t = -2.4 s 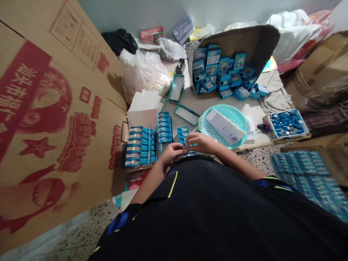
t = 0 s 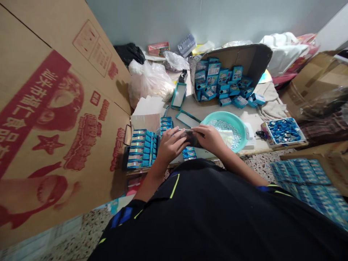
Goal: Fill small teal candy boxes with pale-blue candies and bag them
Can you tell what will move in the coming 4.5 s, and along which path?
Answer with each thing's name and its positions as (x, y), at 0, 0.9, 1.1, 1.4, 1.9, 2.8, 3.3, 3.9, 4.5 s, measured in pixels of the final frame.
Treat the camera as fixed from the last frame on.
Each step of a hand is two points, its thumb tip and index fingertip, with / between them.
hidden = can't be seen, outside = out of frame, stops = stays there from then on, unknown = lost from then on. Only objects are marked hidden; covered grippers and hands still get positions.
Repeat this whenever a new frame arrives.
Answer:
white sticker sheet: (189, 136) (189, 138) (189, 139) (191, 138) (193, 141) (212, 129) (226, 133) stops
small holographic sticker: hidden hidden hidden hidden hidden (178, 147) (184, 148) (187, 154) (187, 155)
left hand: (187, 144)/(188, 138) (186, 139)/(188, 133) (185, 138)/(187, 133) (187, 135)/(187, 129) (188, 135)/(190, 132) (184, 144)/(183, 144) (182, 148)/(179, 150) (186, 153)/(183, 155) (186, 155)/(184, 158)
right hand: (194, 133)/(189, 132) (193, 135)/(188, 136) (193, 134)/(187, 135) (195, 133)/(189, 134) (196, 134)/(191, 136) (213, 124)/(211, 121) (188, 146)/(185, 144) (191, 152)/(189, 150) (190, 153)/(191, 151)

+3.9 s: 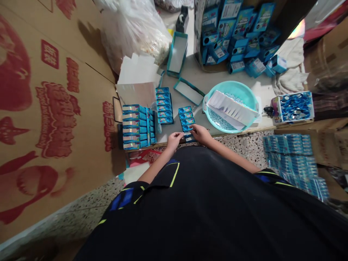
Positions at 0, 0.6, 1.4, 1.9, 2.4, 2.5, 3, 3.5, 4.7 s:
white sticker sheet: (232, 110) (232, 110) (231, 109) (225, 109) (203, 120) (204, 118) (204, 119) (227, 104) (231, 109)
left hand: (185, 132)/(183, 135) (185, 134)/(183, 136) (180, 138)/(178, 137) (194, 124)/(190, 113) (194, 118)/(200, 111) (195, 119)/(204, 114) (194, 126)/(196, 121) (181, 122)/(178, 122) (181, 125)/(179, 125)
right hand: (191, 131)/(189, 129) (190, 132)/(190, 130) (221, 103)/(227, 91) (212, 107)/(209, 106) (206, 119)/(204, 121) (206, 119)/(205, 121) (210, 117)/(208, 121) (224, 103)/(229, 94) (184, 125)/(185, 122)

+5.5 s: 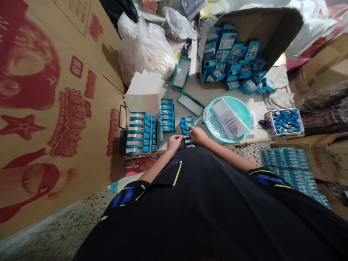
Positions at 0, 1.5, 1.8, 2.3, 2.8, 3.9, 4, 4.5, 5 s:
white sticker sheet: (230, 119) (230, 119) (230, 119) (230, 119) (230, 119) (198, 127) (196, 129) (191, 130) (188, 128)
right hand: (190, 134)/(188, 131) (189, 135)/(188, 132) (190, 135)/(188, 131) (189, 135)/(189, 131) (191, 135)/(193, 127) (200, 126)/(200, 128) (198, 127)/(198, 131) (194, 128)/(190, 127) (189, 123)/(187, 126)

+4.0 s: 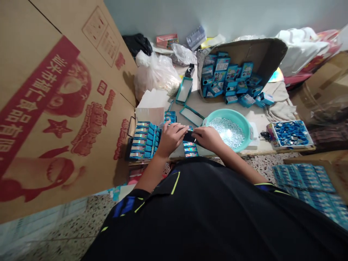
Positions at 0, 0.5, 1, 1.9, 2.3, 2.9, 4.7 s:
white sticker sheet: (190, 135) (185, 136) (184, 134) (219, 126) (224, 130) stops
left hand: (186, 133)/(190, 127) (183, 135)/(182, 135) (181, 134)/(185, 130) (179, 136)/(179, 138) stops
right hand: (193, 134)/(194, 138) (189, 135)/(187, 134) (186, 130)/(184, 134) (223, 123)/(222, 120) (187, 136)/(187, 128) (187, 136)/(188, 138) (209, 127)/(208, 122)

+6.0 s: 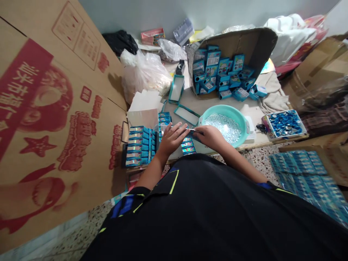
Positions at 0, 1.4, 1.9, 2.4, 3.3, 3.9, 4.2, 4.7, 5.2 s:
white sticker sheet: (191, 132) (228, 121) stops
small holographic sticker: hidden (182, 132) (183, 136) (177, 140) (166, 147) (157, 146) (158, 138) (166, 135) (165, 130)
left hand: (186, 137)/(187, 133) (179, 132)/(177, 134) (182, 135)/(182, 134) (175, 138)/(174, 138) (164, 154)/(162, 152) (152, 159)/(151, 156) (158, 146)/(156, 145) (169, 146)/(170, 144) (167, 147)/(169, 144)
right hand: (195, 134)/(195, 138) (184, 130)/(184, 129) (183, 135)/(181, 133) (175, 142)/(174, 138) (172, 152)/(164, 149) (171, 159)/(156, 158) (171, 132)/(164, 119) (166, 132)/(167, 139) (165, 135)/(169, 137)

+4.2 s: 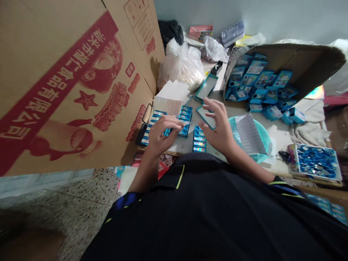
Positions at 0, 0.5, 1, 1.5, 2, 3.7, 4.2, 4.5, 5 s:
white sticker sheet: (251, 135) (251, 135) (251, 135) (251, 135) (247, 131) (252, 119) (217, 130) (218, 127) (217, 117)
small holographic sticker: (185, 124) (190, 125) (191, 120) (186, 130) hidden hidden hidden hidden hidden
left hand: (183, 132)/(180, 130) (189, 136)/(190, 134) (187, 136)/(190, 134) (187, 131)/(186, 130) (182, 141)/(182, 142) (182, 144)/(184, 145) (212, 139)/(221, 111) (208, 140)/(220, 121) (208, 122)/(211, 106)
right hand: (200, 123)/(199, 107) (193, 122)/(190, 130) (192, 124)/(192, 128) (187, 132)/(187, 135) (243, 125)/(242, 122) (232, 127)/(218, 122) unknown

